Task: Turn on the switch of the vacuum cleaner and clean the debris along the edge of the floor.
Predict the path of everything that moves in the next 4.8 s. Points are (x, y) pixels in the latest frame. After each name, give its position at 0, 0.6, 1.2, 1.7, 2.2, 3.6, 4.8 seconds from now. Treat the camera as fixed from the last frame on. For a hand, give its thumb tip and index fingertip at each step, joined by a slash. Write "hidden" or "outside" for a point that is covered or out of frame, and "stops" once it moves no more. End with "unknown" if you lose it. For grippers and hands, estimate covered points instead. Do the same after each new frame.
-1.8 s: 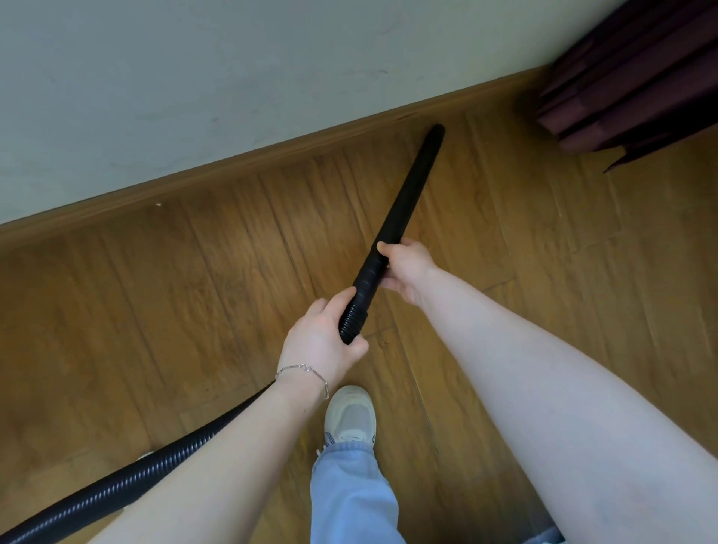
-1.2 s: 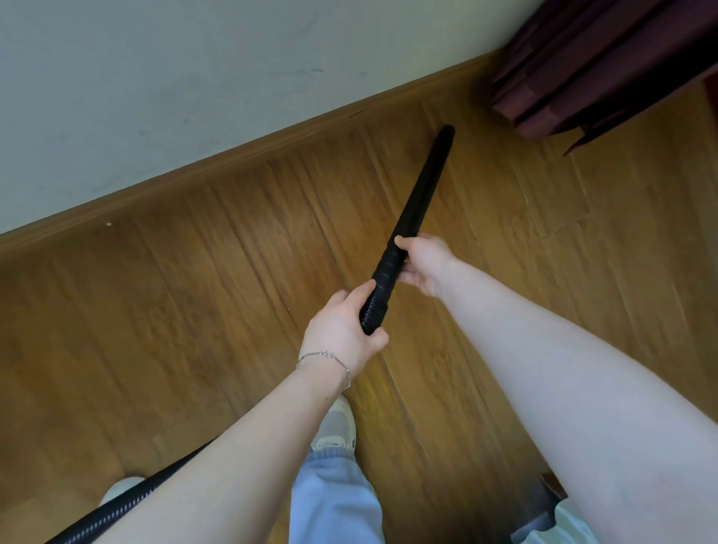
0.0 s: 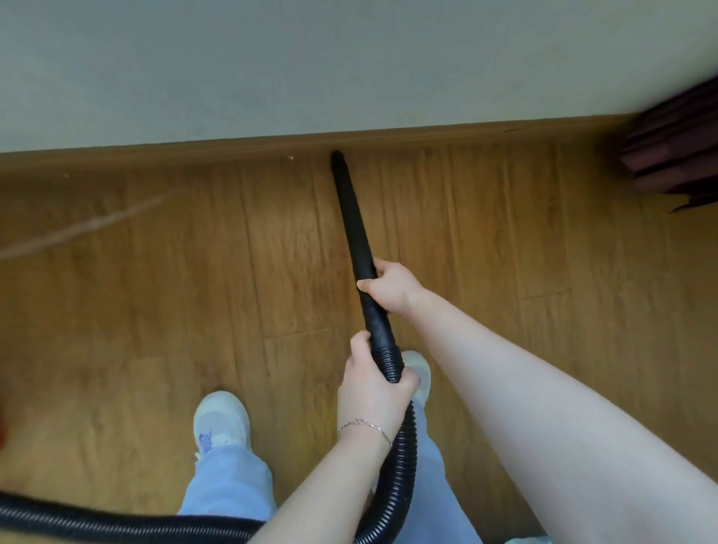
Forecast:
black vacuum wand with hose: (359, 247) (302, 258) (329, 246) (275, 255) (163, 265) (5, 267) outside
left hand: (411, 370)/(380, 333) (364, 363)/(327, 331) (402, 353)/(361, 319) (300, 364)/(276, 334) (174, 375)/(164, 337) (65, 334)/(44, 318) (25, 246)/(3, 254)
right hand: (358, 279)/(365, 262) (308, 281)/(322, 254) (343, 272)/(355, 248) (282, 272)/(296, 256) (179, 280)/(201, 260) (41, 279)/(63, 249) outside

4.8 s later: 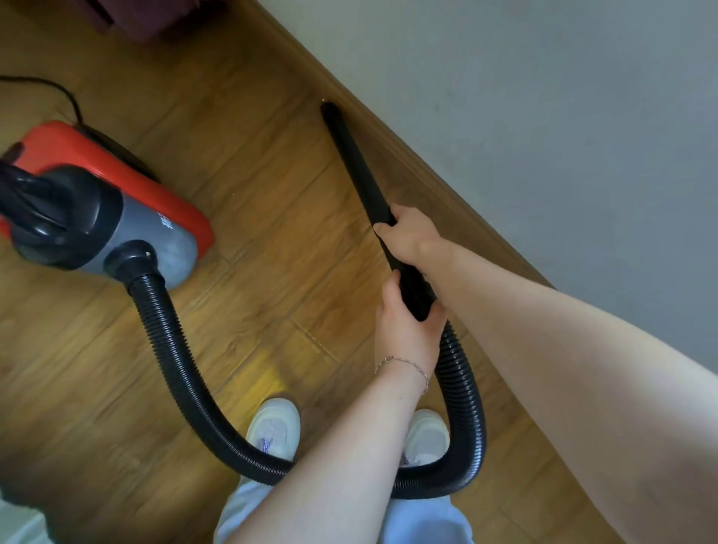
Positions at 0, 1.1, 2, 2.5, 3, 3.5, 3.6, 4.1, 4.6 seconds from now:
black vacuum wand with hose: (372, 202) (322, 190) (297, 195) (406, 302) (531, 414) (553, 429) (552, 428) (587, 457) (535, 419)
left hand: (446, 295)/(406, 266) (352, 281)/(339, 244) (294, 303)/(300, 261) (382, 441)/(398, 396) outside/(503, 481) outside/(512, 488) outside/(508, 483) outside/(546, 506) outside/(509, 497)
right hand: (376, 220)/(378, 213) (331, 206)/(347, 175) (311, 223)/(335, 190) (398, 324)/(426, 300) (509, 420)/(530, 403) (526, 432)/(550, 415) (521, 430)/(547, 413) (557, 453)/(581, 438) (512, 426)/(532, 399)

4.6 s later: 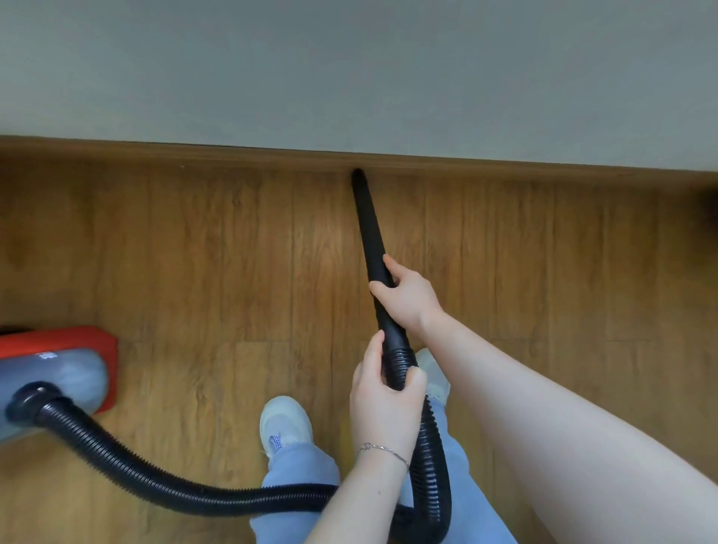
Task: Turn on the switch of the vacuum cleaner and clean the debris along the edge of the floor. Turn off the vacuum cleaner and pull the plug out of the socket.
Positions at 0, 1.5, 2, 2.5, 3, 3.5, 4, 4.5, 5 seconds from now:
black vacuum wand with hose: (377, 260) (136, 255) (111, 270) outside outside outside outside outside outside
left hand: (414, 369)/(389, 326) (163, 338)/(151, 310) (188, 355)/(157, 330) (78, 405)/(46, 392) outside outside outside outside outside
right hand: (375, 278)/(387, 248) (152, 268)/(169, 232) (135, 291)/(154, 265) (50, 363)/(29, 338) outside outside outside outside outside

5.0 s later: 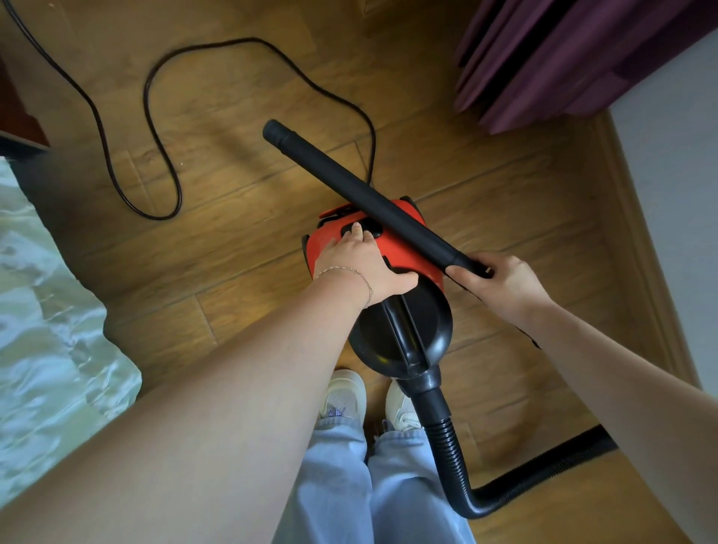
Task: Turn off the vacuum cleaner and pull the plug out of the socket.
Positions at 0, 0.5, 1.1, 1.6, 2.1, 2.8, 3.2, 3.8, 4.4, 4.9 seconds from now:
black vacuum wand with hose: (379, 207) (373, 215) (367, 211) (372, 229) (405, 206) (402, 188) (420, 206) (411, 210) stops
left hand: (415, 270)/(367, 221) (416, 267)/(367, 222) (415, 264)/(366, 223) (404, 268)/(358, 247) (426, 254)/(420, 208) (428, 206)/(432, 187) (434, 205)/(431, 184) unknown
right hand: (449, 265)/(451, 267) (446, 274)/(446, 270) (438, 276)/(451, 286) (442, 288)/(448, 286) (472, 251)/(486, 250) (463, 224)/(468, 226) (462, 235)/(474, 212) unknown

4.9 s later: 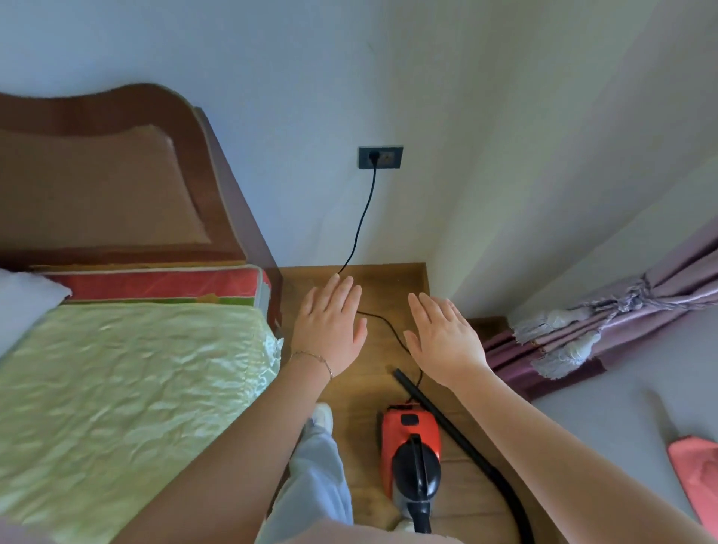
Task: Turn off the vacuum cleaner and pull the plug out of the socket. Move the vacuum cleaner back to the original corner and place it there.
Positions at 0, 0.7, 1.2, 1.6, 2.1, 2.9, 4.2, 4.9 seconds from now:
black power plug with cord: (375, 158) (375, 158) (375, 158) (375, 158) (375, 161) (373, 157) (382, 221) (477, 388)
left hand: (362, 316)/(355, 287) (334, 209)/(334, 192) (356, 175)/(354, 160) (373, 178)/(370, 176) (374, 198)/(378, 203) (364, 192)/(372, 198) (363, 271)/(365, 280) (417, 415)/(415, 421)
right hand: (405, 326)/(413, 288) (375, 211)/(384, 187) (386, 184)/(390, 165) (385, 159)/(385, 162) (372, 165)/(369, 170) (374, 164)/(365, 167) (377, 232)/(367, 234) (463, 393)/(451, 385)

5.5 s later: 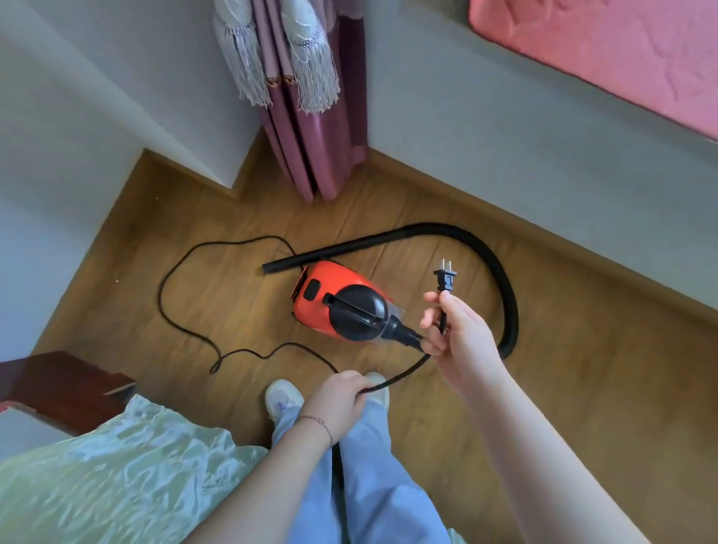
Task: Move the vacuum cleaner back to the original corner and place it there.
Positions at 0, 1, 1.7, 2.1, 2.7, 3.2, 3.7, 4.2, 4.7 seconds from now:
red and black canister vacuum cleaner: (346, 305) (346, 305) (346, 305) (346, 305) (346, 305) (348, 303) (347, 303) (348, 304) (356, 320)
black power plug with cord: (445, 279) (539, 341) (485, 316) (412, 335) (364, 319) stops
left hand: (359, 393)/(376, 390) (469, 298)/(481, 300) (384, 227)/(385, 231) (330, 236)/(368, 232) (339, 313)/(347, 302) (341, 302)/(337, 298) (337, 299)/(340, 300) (334, 286)/(339, 289) (305, 261)/(308, 269)
right hand: (440, 294)/(421, 298) (515, 341)/(504, 337) (460, 310)/(451, 301) (387, 320)/(386, 322) (345, 313)/(346, 312) (350, 308)/(350, 311) (351, 309)/(347, 314) (351, 311)/(346, 312) (357, 314)/(356, 314)

